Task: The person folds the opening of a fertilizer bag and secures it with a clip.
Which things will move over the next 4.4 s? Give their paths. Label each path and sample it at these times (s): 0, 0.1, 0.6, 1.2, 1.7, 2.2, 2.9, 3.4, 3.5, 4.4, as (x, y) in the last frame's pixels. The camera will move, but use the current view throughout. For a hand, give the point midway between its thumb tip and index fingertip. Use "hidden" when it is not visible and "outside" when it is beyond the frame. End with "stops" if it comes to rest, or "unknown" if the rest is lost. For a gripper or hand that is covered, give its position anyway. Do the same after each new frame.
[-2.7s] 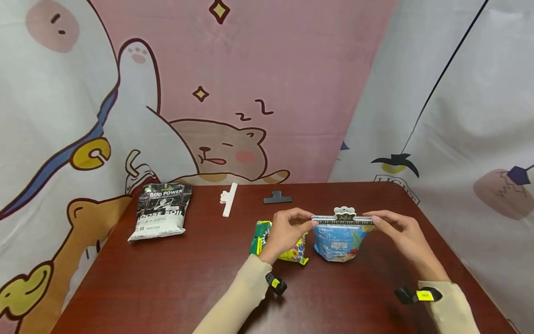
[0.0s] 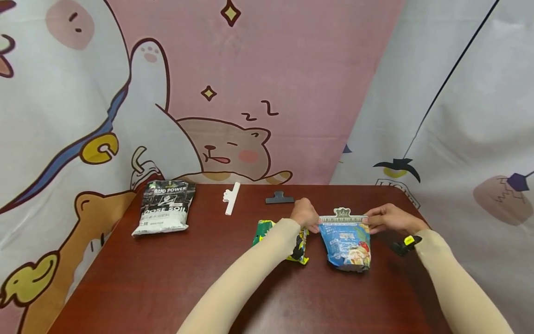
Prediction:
white piano-pattern clip: (342, 217) (341, 217) (336, 218) (331, 221) (339, 213) stops
yellow and green fertilizer bag: (269, 232) (269, 232) (269, 232) (269, 232) (269, 232) (269, 232) (269, 232) (269, 232) (269, 232) (283, 230)
left hand: (327, 221) (326, 222) (326, 223) (325, 220) (323, 209) (306, 204) (258, 219) (250, 244) (252, 249) (272, 255)
right hand: (368, 221) (368, 222) (367, 226) (368, 226) (359, 215) (339, 206) (310, 211) (291, 213) (288, 214) (276, 222)

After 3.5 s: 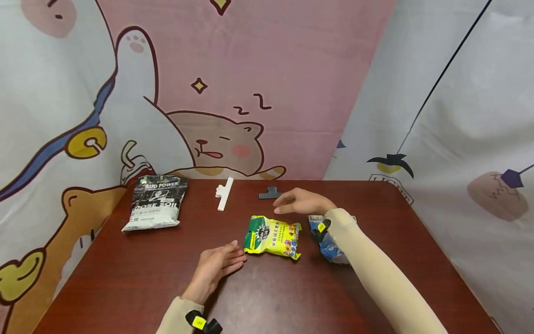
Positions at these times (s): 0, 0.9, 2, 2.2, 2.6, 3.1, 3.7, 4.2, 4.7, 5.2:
yellow and green fertilizer bag: (272, 237) (272, 235) (270, 232) (270, 231) (270, 226) (274, 223) (278, 222) stops
left hand: (244, 245) (265, 251) (260, 239) (259, 235) (258, 222) (262, 214) (268, 213) (269, 215) (269, 216) (268, 210)
right hand: (280, 210) (269, 218) (274, 213) (276, 210) (284, 208) (294, 207) (301, 213) (303, 215) (303, 216) (302, 207)

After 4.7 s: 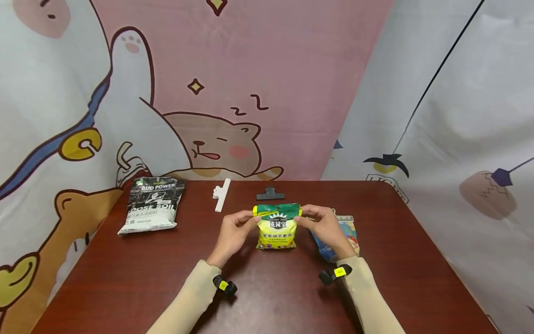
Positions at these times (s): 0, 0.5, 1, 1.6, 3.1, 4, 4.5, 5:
left hand: (267, 218) (265, 212) (268, 215) (269, 220) (283, 224) (277, 227) (277, 227) (271, 227)
right hand: (301, 217) (300, 209) (297, 214) (297, 219) (285, 224) (294, 228) stops

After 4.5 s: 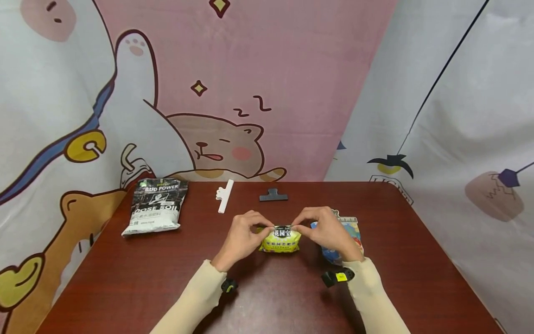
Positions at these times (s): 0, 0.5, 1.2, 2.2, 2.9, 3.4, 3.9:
left hand: (280, 228) (274, 228) (268, 229) stops
right hand: (297, 229) (301, 229) (308, 229) (305, 221) (299, 204) (291, 198) (283, 191)

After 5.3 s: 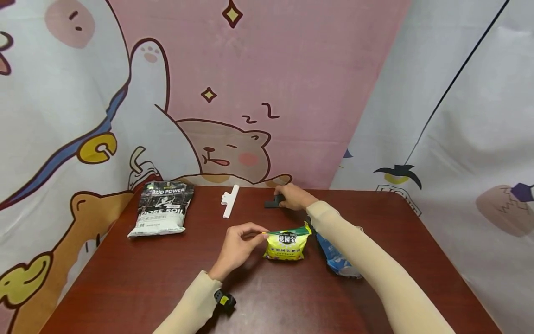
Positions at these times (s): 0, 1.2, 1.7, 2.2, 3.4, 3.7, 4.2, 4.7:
black clip: (278, 202) (282, 203) (286, 201) (291, 198) (302, 202) (303, 207) (300, 216) (293, 226)
right hand: (282, 201) (287, 199) (291, 197) (296, 193) (309, 198) (309, 204) (307, 212) (301, 223)

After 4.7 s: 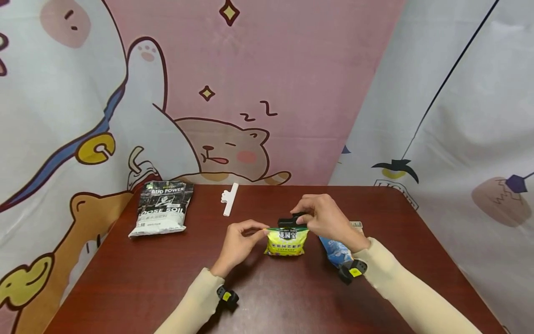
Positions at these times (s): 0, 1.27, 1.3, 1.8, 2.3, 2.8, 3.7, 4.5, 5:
black clip: (293, 222) (283, 228) (283, 228) (284, 227) (287, 225) (287, 224) (285, 220) (282, 225) (282, 225)
right hand: (301, 219) (289, 224) (288, 224) (288, 224) (306, 222) (309, 231) (307, 226) (304, 231) (304, 232)

